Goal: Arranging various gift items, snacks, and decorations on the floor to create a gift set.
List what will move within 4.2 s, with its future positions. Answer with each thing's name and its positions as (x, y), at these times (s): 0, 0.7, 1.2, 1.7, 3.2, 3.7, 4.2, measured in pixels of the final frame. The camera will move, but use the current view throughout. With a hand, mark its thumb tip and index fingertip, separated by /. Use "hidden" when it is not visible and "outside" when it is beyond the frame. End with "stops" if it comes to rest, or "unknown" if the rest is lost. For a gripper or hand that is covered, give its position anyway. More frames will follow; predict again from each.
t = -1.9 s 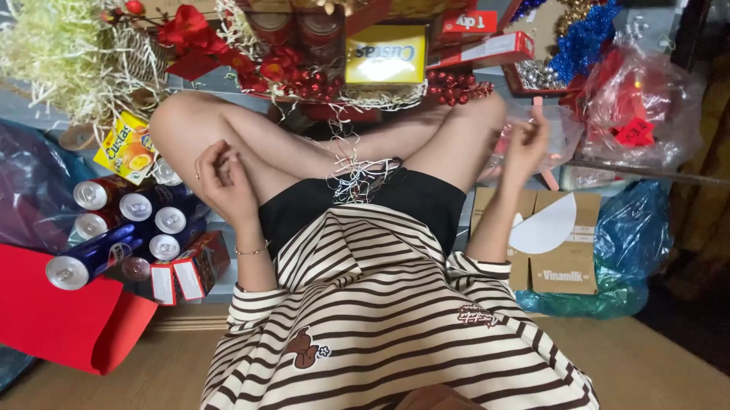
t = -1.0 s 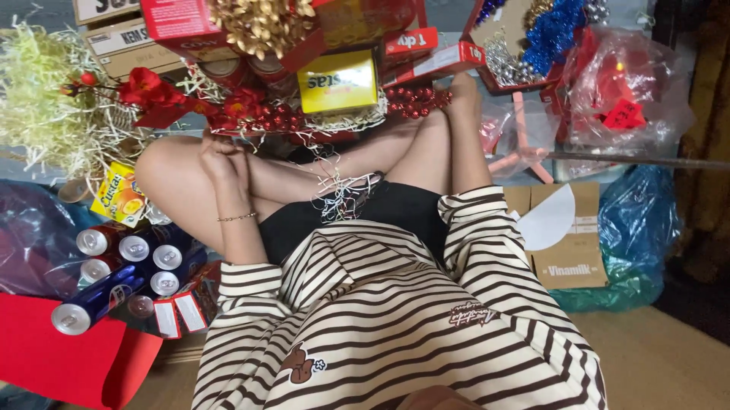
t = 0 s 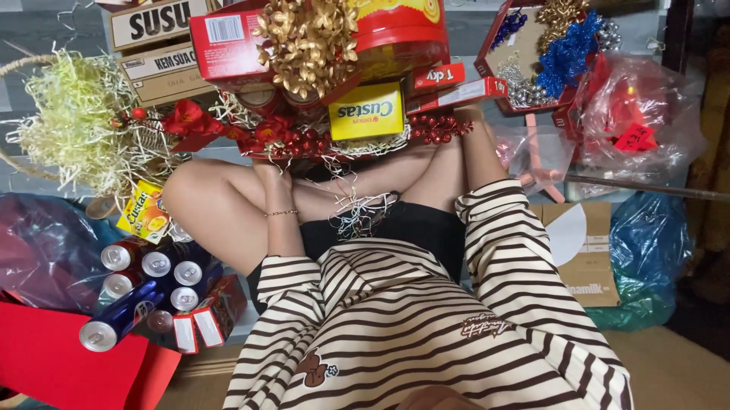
red gift basket of snacks: (344, 89) (356, 44) (365, 33) (371, 32) (343, 100) stops
spool of red cord: hidden (342, 136) (342, 136) (342, 136) (342, 136) (306, 137) (248, 147)
left hand: (245, 114)/(265, 99) (250, 98)/(266, 85) (259, 96)/(269, 83) (263, 93)/(268, 76) (224, 212)/(225, 200) (226, 204)/(233, 195) (257, 147)/(223, 127)
right hand: (480, 74)/(478, 73) (534, 78)/(530, 68) (474, 56)/(476, 43) (472, 64)/(481, 51) (417, 148)/(422, 134) (349, 125)/(346, 117) (335, 157)/(334, 135)

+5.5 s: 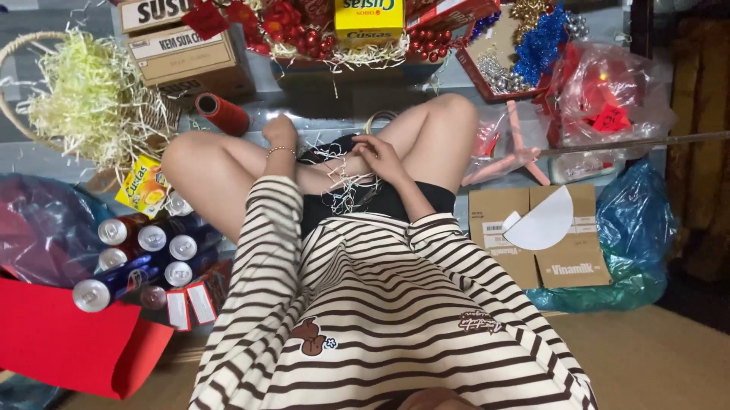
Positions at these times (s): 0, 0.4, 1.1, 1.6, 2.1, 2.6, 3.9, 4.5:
round red calligraphy tag: hidden (316, 174) (373, 242) (382, 243) (415, 232) (417, 198) (439, 170) (439, 170)
clear yellowish tape roll: (382, 125) (382, 125) (382, 125) (382, 125) (382, 125) (382, 125) (382, 125) (354, 109)
left hand: (285, 129)/(284, 125) (322, 173)/(296, 133) (368, 237)/(369, 223) (370, 230)/(374, 226) (327, 193)/(328, 196) (368, 212)/(374, 199) (339, 116)/(340, 109) (341, 106)/(335, 109)
right hand: (360, 151)/(351, 140) (354, 177)/(362, 153) (381, 247)/(373, 243) (389, 254)/(383, 248) (422, 223)/(419, 228) (439, 194)/(428, 187) (470, 146)/(463, 149) (470, 145)/(460, 156)

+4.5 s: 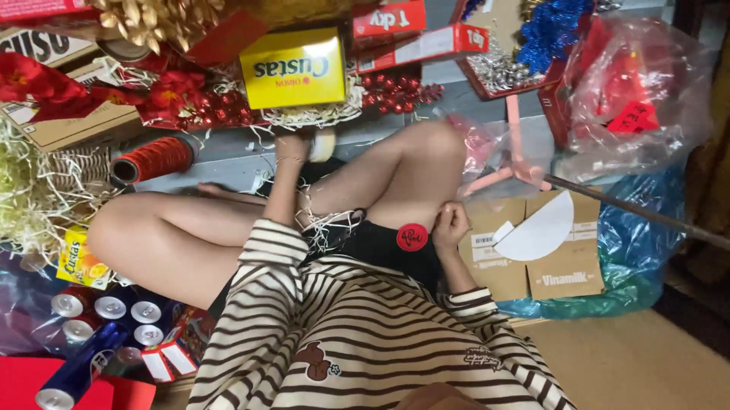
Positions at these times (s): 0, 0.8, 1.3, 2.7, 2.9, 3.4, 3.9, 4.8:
white double-sided tape roll: hidden (336, 188) (355, 349) outside (331, 408) (329, 389) stops
clear yellowish tape roll: (322, 142) (307, 163) stops
left hand: (307, 137)/(301, 140) (322, 174)/(324, 175) (349, 335)/(363, 335) outside/(290, 402) outside (330, 384)/(307, 409) (325, 370)/(315, 383) (328, 384)/(310, 394)
right hand: (450, 205)/(440, 214) (448, 200)/(446, 199) (354, 356)/(359, 363) outside outside/(350, 409) (338, 390)/(339, 392) (345, 393)/(335, 396) (328, 403)/(330, 400)

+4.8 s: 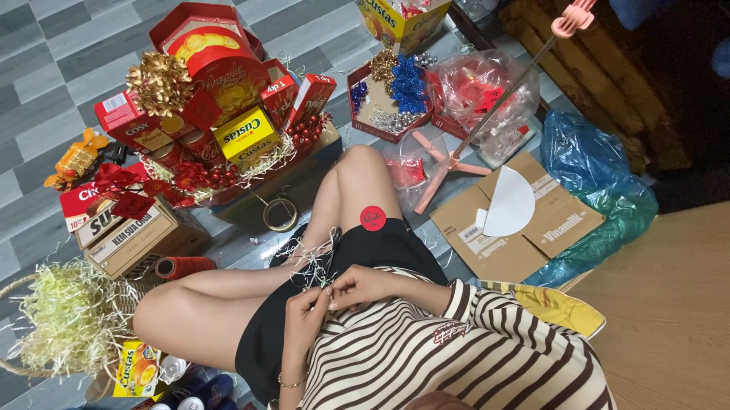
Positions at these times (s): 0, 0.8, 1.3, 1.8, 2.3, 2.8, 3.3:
white double-sided tape roll: (332, 298) (323, 280) (322, 279) (324, 286) (324, 288) (324, 286) hidden
left hand: (329, 292)/(321, 309) (332, 289)/(332, 284) (324, 283)/(325, 279) (330, 288)/(326, 273) (328, 287)/(327, 280) (326, 281)/(325, 277) (225, 321)/(197, 310)
right hand: (336, 308)/(340, 311) (334, 274)/(336, 270) (337, 273)/(336, 270) (334, 284)/(332, 275) (338, 279)/(336, 277) (340, 276)/(336, 274) (343, 271)/(341, 270)

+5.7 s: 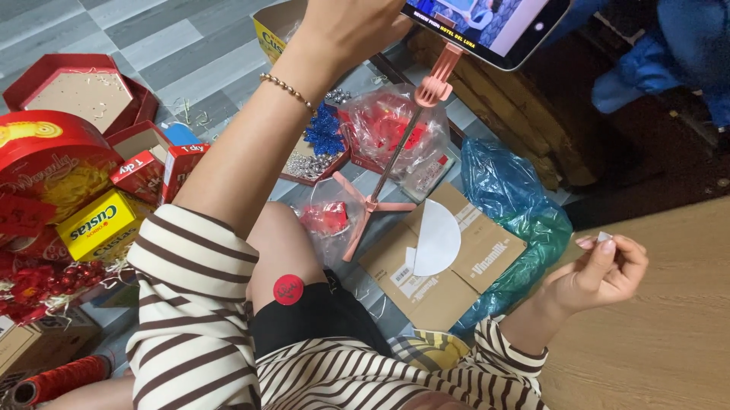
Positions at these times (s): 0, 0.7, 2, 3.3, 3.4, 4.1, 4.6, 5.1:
round red calligraphy tag: (289, 289) (289, 289) (267, 283) (218, 327) (214, 331) (214, 344) (219, 340) (222, 338)
right hand: (611, 239)/(614, 243) (481, 226)/(491, 223) (253, 298)/(262, 271) (211, 339)/(204, 326) (202, 348)/(195, 340) (200, 356)/(194, 351) (209, 350)/(204, 343) (217, 345)/(213, 337)

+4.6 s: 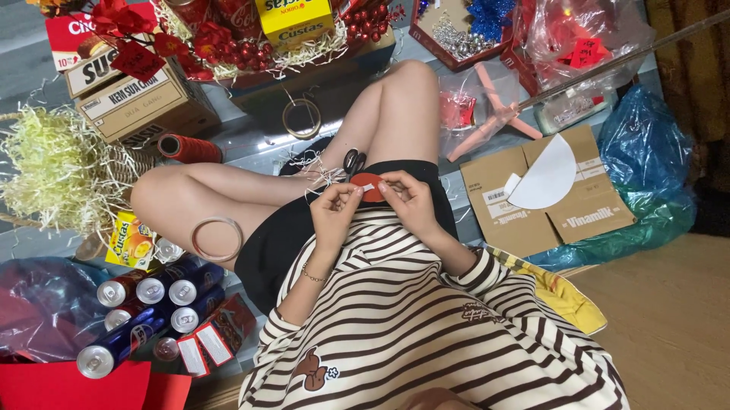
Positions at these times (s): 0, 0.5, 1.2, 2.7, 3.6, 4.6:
round red calligraphy tag: (366, 187) (367, 187) (373, 180) (373, 199) hidden (356, 203)
left hand: (361, 192)/(359, 189) (366, 193)/(363, 191) (378, 187)/(370, 188) (368, 204)/(366, 201) (369, 206)/(366, 205) (348, 198)/(351, 206)
right hand: (382, 187)/(378, 179) (384, 187)/(380, 179) (381, 192)/(383, 176) (398, 208)/(395, 180) (370, 251)/(372, 252) (368, 213)/(366, 212)

